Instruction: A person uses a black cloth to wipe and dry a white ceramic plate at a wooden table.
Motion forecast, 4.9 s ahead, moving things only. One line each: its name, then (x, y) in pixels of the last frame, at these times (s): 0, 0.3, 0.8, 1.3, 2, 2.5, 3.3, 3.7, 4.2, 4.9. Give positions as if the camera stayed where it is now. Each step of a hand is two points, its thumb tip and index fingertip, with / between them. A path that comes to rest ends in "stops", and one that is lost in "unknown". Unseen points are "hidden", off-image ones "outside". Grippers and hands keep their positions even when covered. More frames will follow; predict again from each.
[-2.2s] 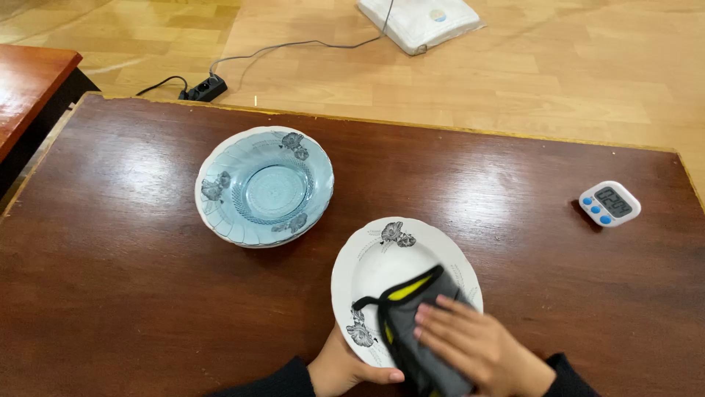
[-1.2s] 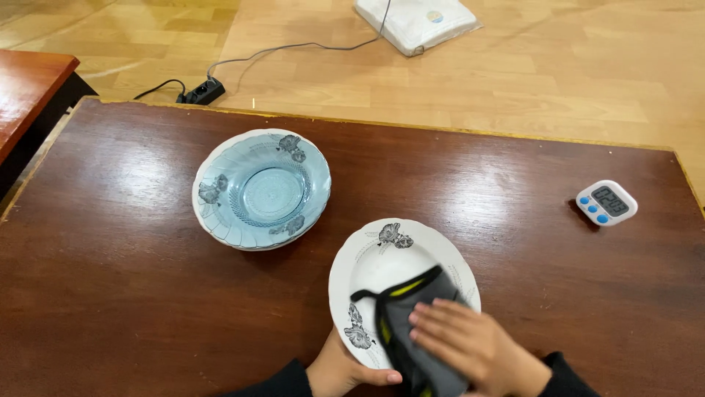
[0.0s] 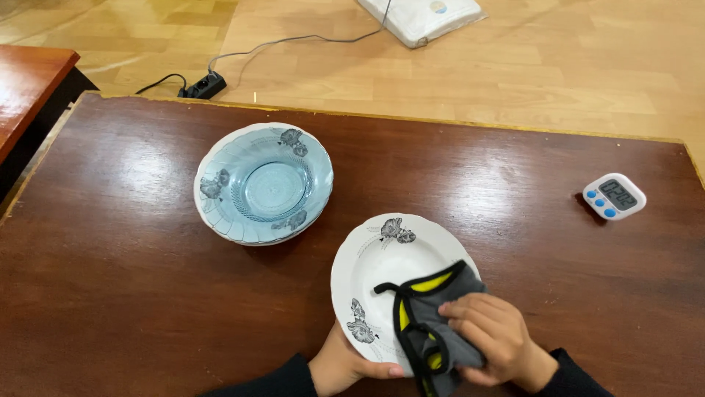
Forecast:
dark cloth with yellow lining: (439, 324) (436, 333) (447, 334) (437, 324) (394, 275) (410, 263) (394, 306) (400, 274) (408, 256) (386, 276)
left hand: (394, 374)/(386, 296) (396, 376)/(380, 290) (394, 377)/(380, 295) (393, 376)/(384, 298) (396, 373)/(386, 305) (370, 331)/(371, 304) (343, 301)/(375, 291) (345, 301)/(376, 288) (342, 299)/(365, 293) (337, 300)/(362, 286)
right hand: (449, 357)/(451, 329) (437, 359)/(428, 341) (442, 355)/(449, 349) (456, 375)/(431, 329) (385, 309)/(371, 243) (402, 290)/(389, 238) (430, 331)/(388, 333) (410, 302)/(380, 286) (415, 279)/(388, 249) (405, 316)/(362, 276)

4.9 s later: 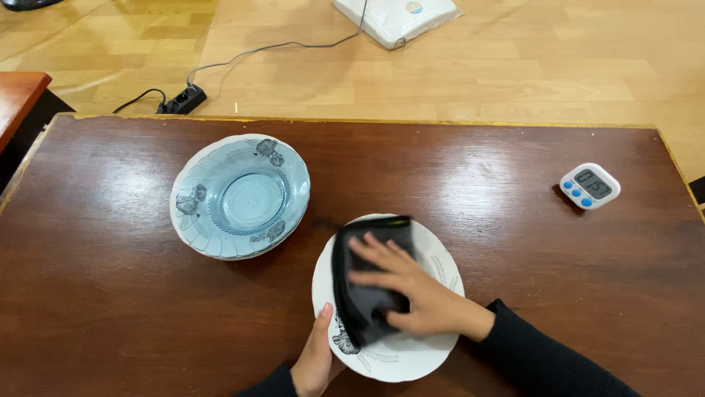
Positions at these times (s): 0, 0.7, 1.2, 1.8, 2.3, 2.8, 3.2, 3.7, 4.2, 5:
white ceramic plate with flower print: (388, 298) (390, 299) (389, 300) (389, 299) (390, 299) (392, 299) (390, 298) (390, 298) (393, 298) (399, 311)
dark cloth with yellow lining: (373, 279) (367, 305) (367, 305) (374, 289) (376, 286) (382, 276) (370, 297) (371, 298) (374, 300) (379, 308)
left hand: (328, 306)/(354, 290) (329, 309)/(350, 292) (329, 310)/(348, 295) (331, 308)/(362, 293) (333, 307)/(363, 293) (333, 307)/(361, 295) (332, 308)/(357, 294) (334, 307)/(356, 294) (339, 311)/(362, 295) (353, 372)/(368, 323)
right hand: (396, 317)/(350, 280) (395, 341)/(343, 306) (397, 340)/(353, 324) (387, 316)/(352, 282) (394, 310)/(354, 268) (398, 304)/(362, 257) (395, 328)/(349, 296) (399, 327)/(351, 305) (397, 330)/(356, 314) (400, 334)/(349, 311)

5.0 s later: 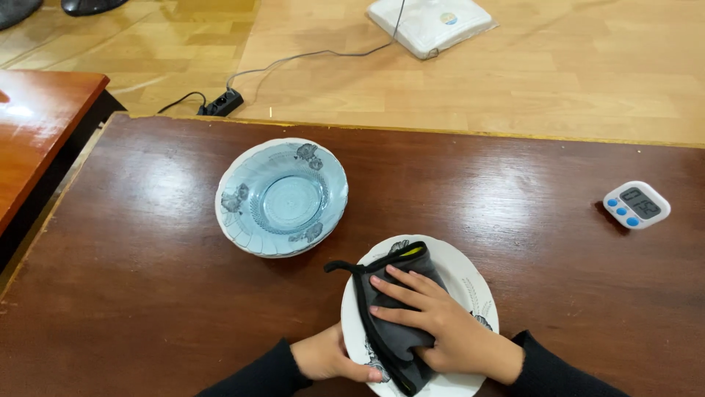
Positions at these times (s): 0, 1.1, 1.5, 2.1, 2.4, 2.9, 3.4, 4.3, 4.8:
dark cloth with yellow lining: (401, 315) (415, 295) (399, 332) (399, 323) (418, 298) (413, 300) (409, 308) (404, 335) (433, 289)
left hand: (372, 378)/(387, 330) (368, 374)/(379, 323) (366, 383)/(384, 323) (365, 384)/(382, 321) (368, 386)/(381, 311) (371, 388)/(382, 315) (371, 391)/(382, 315) (368, 395)/(380, 319) (370, 389)/(380, 311)
right hand: (422, 343)/(372, 316) (428, 322)/(387, 278) (439, 375)/(367, 332) (429, 369)/(367, 318) (426, 338)/(394, 272) (413, 343)/(389, 270) (408, 350)/(383, 282) (398, 394)/(377, 351) (399, 313)/(406, 260)

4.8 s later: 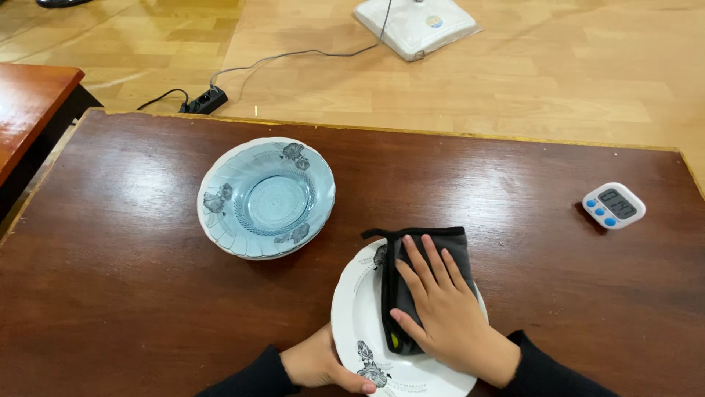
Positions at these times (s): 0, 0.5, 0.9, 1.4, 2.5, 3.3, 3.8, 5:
dark cloth with yellow lining: (427, 289) (417, 295) (389, 329) (391, 337) (418, 287) (429, 326) (424, 340) (404, 328)
left hand: (364, 389)/(374, 311) (364, 387)/(377, 310) (364, 390)/(373, 311) (362, 392)/(373, 349) (367, 389)/(373, 309) (367, 384)/(378, 312) (367, 386)/(382, 313) (367, 381)/(384, 321)
right hand: (394, 313)/(401, 260) (392, 329)/(386, 268) (381, 396)/(355, 328) (389, 387)/(371, 372) (386, 318)/(390, 255) (423, 301)/(418, 276) (441, 315)/(422, 262) (389, 302)/(370, 290)

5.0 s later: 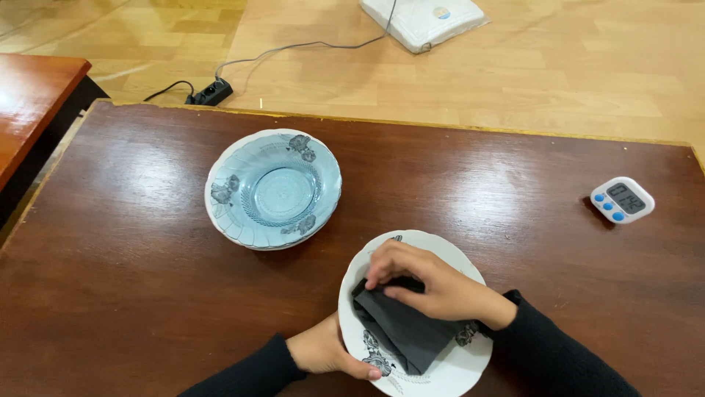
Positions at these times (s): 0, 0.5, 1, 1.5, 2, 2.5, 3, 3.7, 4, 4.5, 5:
dark cloth with yellow lining: (408, 322) (415, 285) (426, 270) (407, 300) (412, 283) (418, 272) (416, 276) (404, 289) (395, 315) (397, 306) (414, 274)
right hand: (393, 296)/(374, 283) (401, 317)/(385, 267) (398, 309)/(405, 242) (391, 347)/(383, 271) (389, 322)/(392, 252) (390, 308)/(399, 243) (394, 317)/(386, 258) (398, 330)/(374, 278) (404, 362)/(363, 327) (402, 348)/(368, 313) (400, 308)/(388, 260)

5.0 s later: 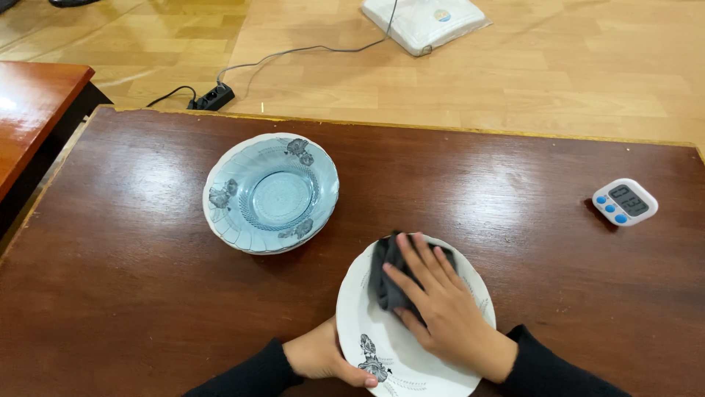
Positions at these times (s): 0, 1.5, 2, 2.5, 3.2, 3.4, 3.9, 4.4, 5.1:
dark cloth with yellow lining: (412, 278) (435, 355) (460, 358) (464, 358) (454, 327) (438, 353) (440, 349) (446, 350) (458, 355)
right hand: (398, 312)/(385, 264) (436, 377)/(421, 360) (446, 378)/(454, 380) (461, 375)/(473, 381) (458, 376)/(436, 316) (440, 383)/(418, 358) (442, 379)/(417, 351) (448, 383)/(425, 354) (462, 379)/(450, 361)

